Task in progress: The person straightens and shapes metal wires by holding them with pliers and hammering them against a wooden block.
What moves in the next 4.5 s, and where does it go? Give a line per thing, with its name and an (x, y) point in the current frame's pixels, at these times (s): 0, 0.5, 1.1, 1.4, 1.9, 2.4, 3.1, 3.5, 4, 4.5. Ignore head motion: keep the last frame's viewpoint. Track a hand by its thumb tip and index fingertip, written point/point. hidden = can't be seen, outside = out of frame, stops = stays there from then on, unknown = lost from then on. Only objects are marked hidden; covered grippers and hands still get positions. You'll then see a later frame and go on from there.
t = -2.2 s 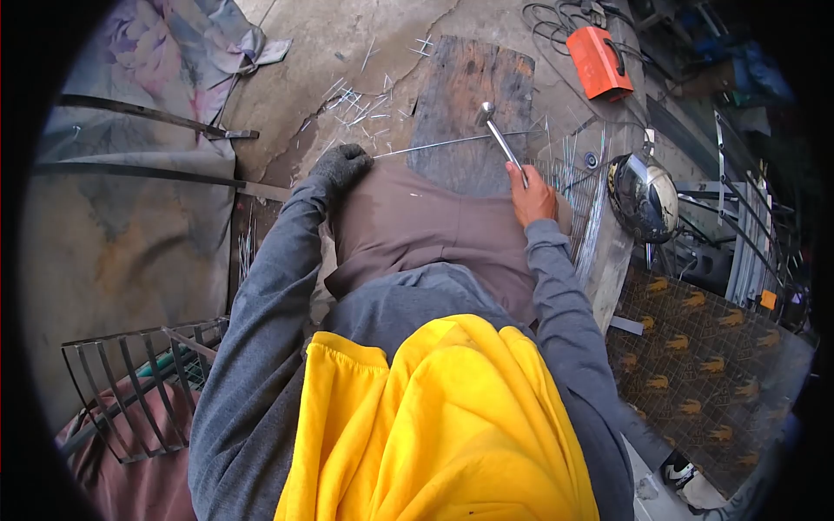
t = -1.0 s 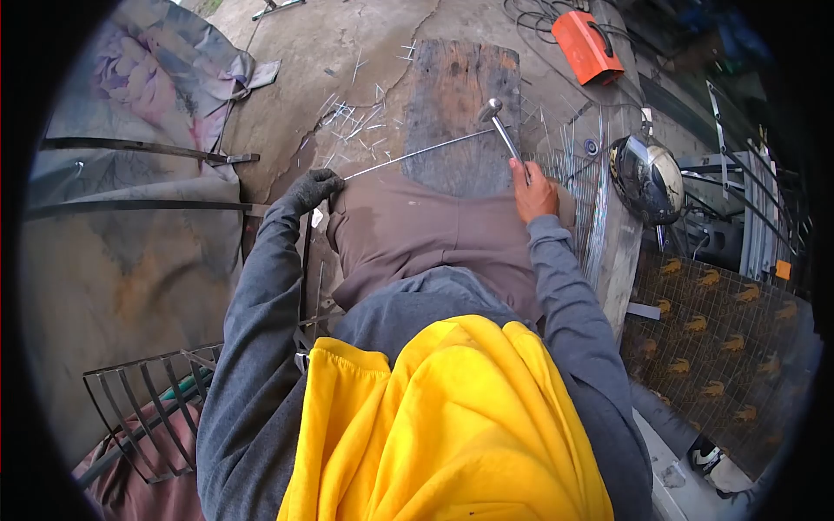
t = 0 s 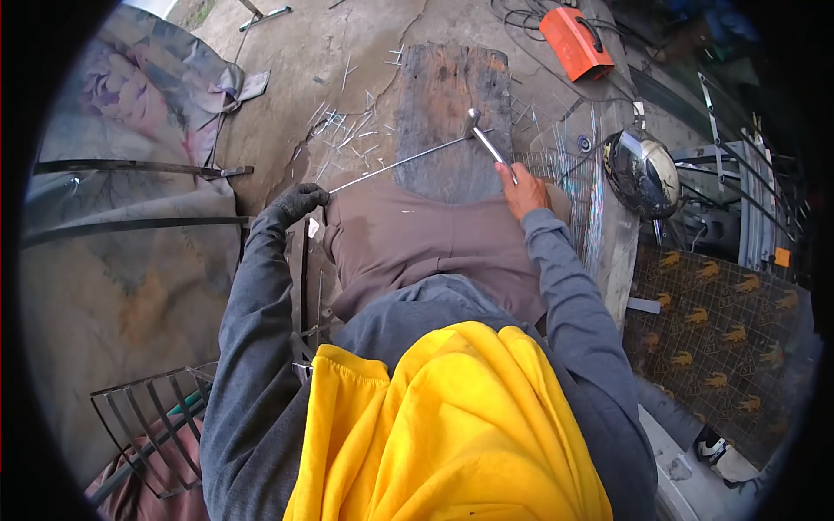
metal hammer: (489, 147) (500, 139) (508, 131) (501, 135) (489, 141) (501, 160) (515, 157) (508, 157) (516, 155) (530, 127)
long thin metal wire: (408, 160) (404, 161) (398, 164) (397, 164) (400, 162) (421, 135) (495, 176) (458, 108) (414, 157) (417, 155)
left hand: (325, 198)/(327, 200) (319, 201)/(320, 203) (314, 205)/(315, 206) (311, 206)/(312, 206) (322, 199)/(324, 201) (366, 202)/(373, 203) (472, 141)/(496, 143) (402, 190)/(402, 194) (340, 196)/(342, 196) (331, 195)/(333, 197)
right hand: (500, 163)/(514, 175) (504, 165)/(516, 173) (512, 158)/(520, 167) (506, 161)/(515, 170) (496, 165)/(505, 177) (512, 184)/(518, 198) (519, 178)/(520, 196) (520, 179)/(521, 195) (522, 184)/(525, 194) (531, 163)/(539, 168)

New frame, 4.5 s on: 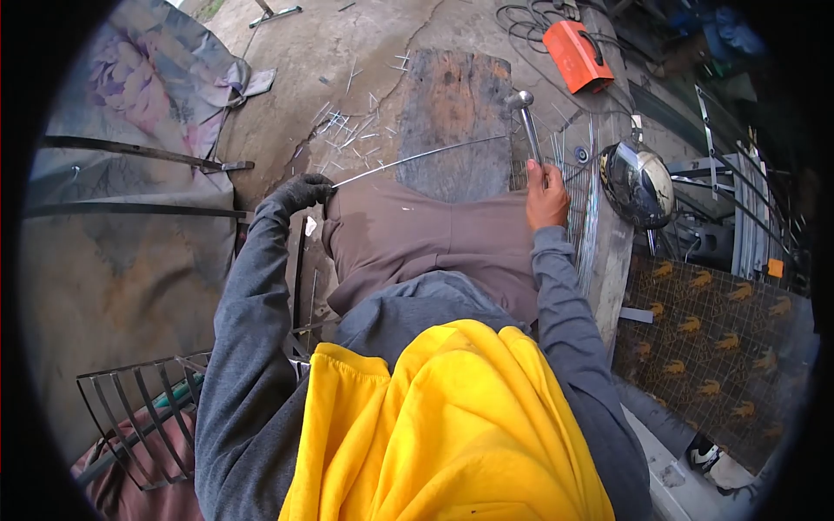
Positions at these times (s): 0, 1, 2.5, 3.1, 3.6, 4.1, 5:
metal hammer: (530, 130) (503, 144) (483, 173) (481, 173) (482, 173) (481, 176) (492, 151)
long thin metal wire: (418, 155) (419, 158) (440, 136) (438, 133) (452, 136) (445, 151) (439, 156)
left hand: (332, 190)/(334, 192) (343, 188)/(345, 186) (358, 180)/(358, 177) (356, 178)/(355, 175) (369, 176)/(369, 174) (374, 177)/(369, 177) (365, 181)/(365, 182)
right hand: (531, 165)/(537, 171) (509, 171)/(517, 181) (497, 193)/(505, 196) (497, 193)/(506, 197) (497, 194)/(505, 195) (498, 196)/(509, 198) (501, 176)/(507, 183)

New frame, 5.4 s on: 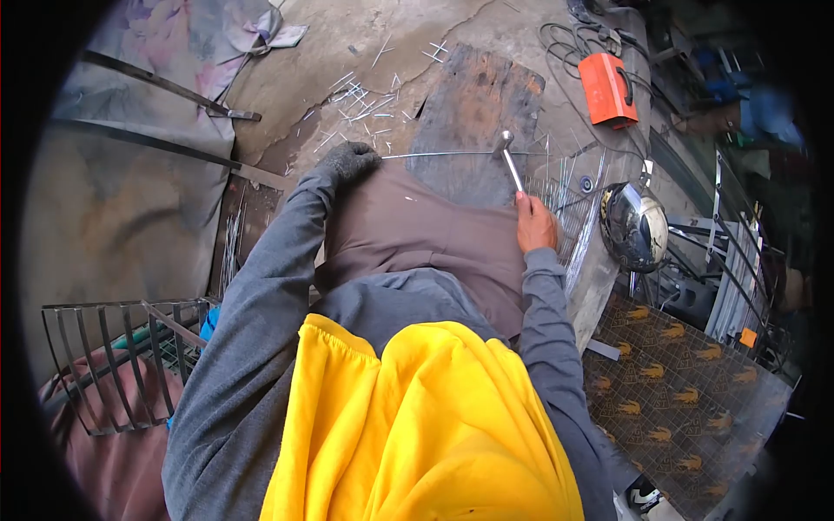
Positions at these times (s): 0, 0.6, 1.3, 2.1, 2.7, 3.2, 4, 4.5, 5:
metal hammer: (512, 168) (512, 188) (516, 183) (513, 185) (511, 183) (509, 166) (481, 169) (502, 182) (502, 183)
long thin metal wire: (456, 152) (454, 189) (525, 189) (505, 153) (470, 152) (464, 153) stops
left hand: (375, 161)/(374, 160) (439, 204)/(445, 205) (511, 181)/(532, 180) (481, 200)/(488, 201) (392, 164)/(393, 158) (393, 166)/(392, 159) (394, 166)/(393, 159) (380, 166)/(379, 154) (395, 166)/(393, 158)
right hand: (521, 198)/(523, 207) (521, 212)/(521, 221) (522, 210)/(522, 220) (522, 210)/(521, 220) (520, 210)/(520, 219) (514, 196)/(518, 198) (493, 188)/(499, 194) (511, 208)/(512, 215) (510, 207)/(512, 216)

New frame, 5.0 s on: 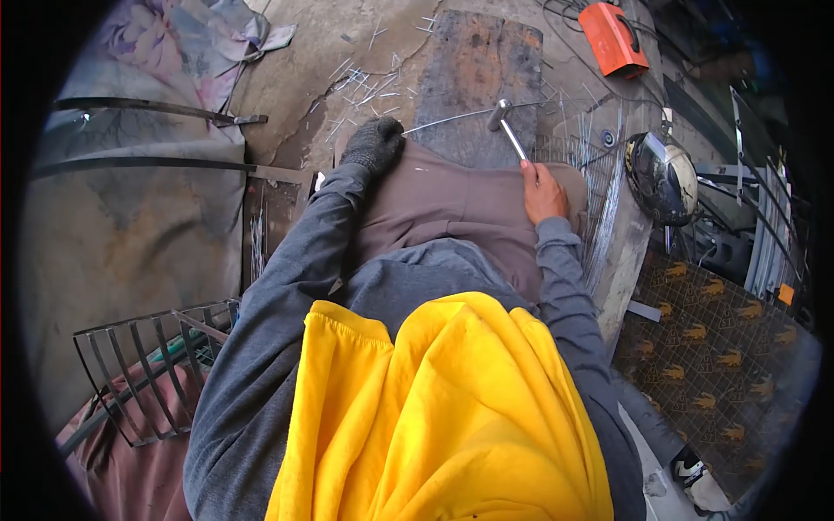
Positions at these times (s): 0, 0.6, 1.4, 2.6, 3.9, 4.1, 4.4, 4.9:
metal hammer: (513, 139) (508, 116) (495, 120) (514, 138) (521, 152) (520, 150) (517, 146) (512, 138)
long thin metal wire: (467, 115) (471, 113) (469, 113) (442, 89) (534, 100) (528, 98) (501, 73) (418, 50)
left hand: (400, 138)/(397, 131) (404, 134)/(402, 130) (404, 136)/(401, 130) (362, 94)/(362, 87) (517, 115)/(523, 83) (516, 114)/(520, 80) (489, 74)/(492, 45) (304, 54)/(297, 53)
right hand: (524, 163)/(529, 173) (519, 137)/(525, 141) (505, 142)/(513, 150) (526, 161)/(530, 170) stops

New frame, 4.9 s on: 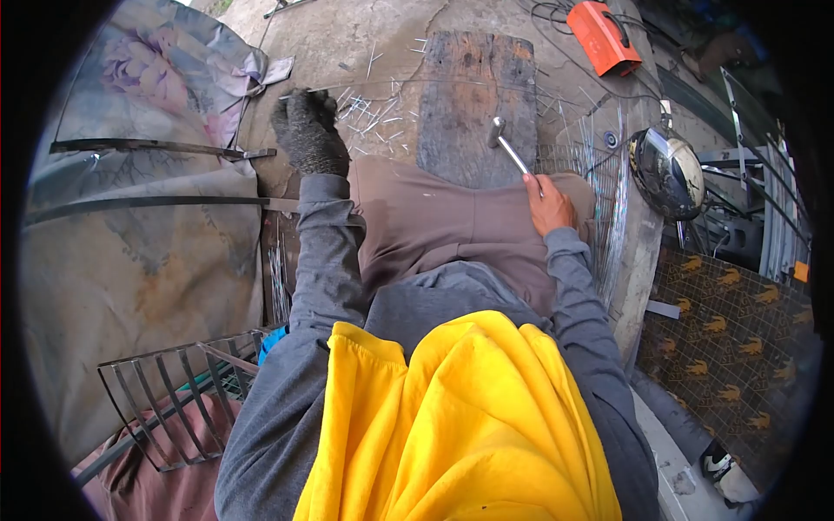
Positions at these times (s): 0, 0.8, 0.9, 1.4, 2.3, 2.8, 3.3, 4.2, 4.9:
metal hammer: (513, 155) (511, 154) (511, 154) (512, 154) (514, 128) (503, 130) (488, 130) (462, 142) (507, 123)
long thin metal wire: (410, 81) (459, 130) (458, 131) (460, 132) (460, 132) (459, 130) (457, 132) stops
left hand: (302, 96)/(295, 95) (393, 141)/(393, 143) (392, 140)/(392, 143) (393, 143)/(395, 142) (394, 139)/(398, 143) (394, 139)/(398, 142) (395, 141)/(396, 143) (394, 140)/(396, 142) (367, 144)/(371, 144)
right hand: (528, 177)/(534, 185) (525, 178)/(533, 183) (525, 178)/(533, 183) (526, 177)/(534, 183) (526, 159)/(534, 159) (511, 156)/(520, 163) (499, 155)/(509, 158) (474, 163)/(486, 165) (515, 152)/(523, 151)

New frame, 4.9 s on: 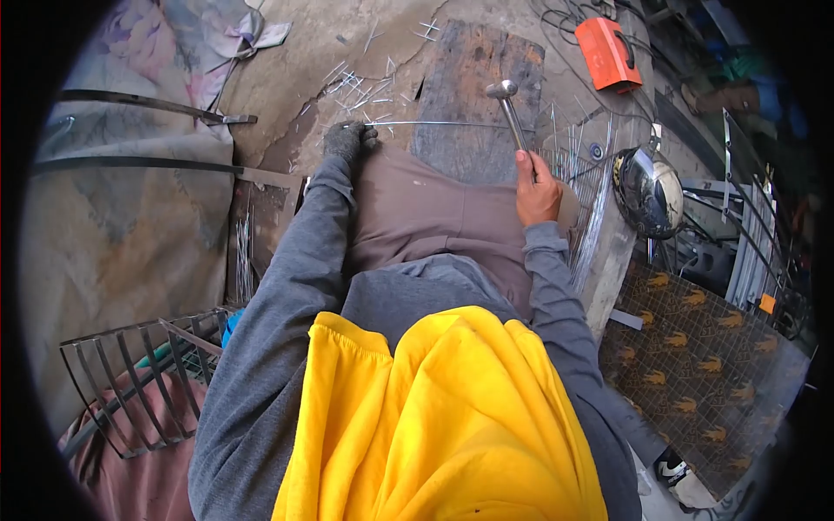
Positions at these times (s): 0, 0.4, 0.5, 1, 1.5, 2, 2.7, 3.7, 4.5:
metal hammer: (515, 125) (498, 138) (499, 133) (488, 134) (491, 137) (501, 141) (525, 137) (537, 127) (498, 136)
right hand: (519, 155)/(524, 154) (509, 159)/(514, 164) (508, 157)/(514, 161) (499, 156)/(506, 166) (503, 160)/(507, 169) (509, 163)/(514, 170) (531, 166)/(532, 172) (545, 161)/(544, 165) (510, 161)/(515, 170)

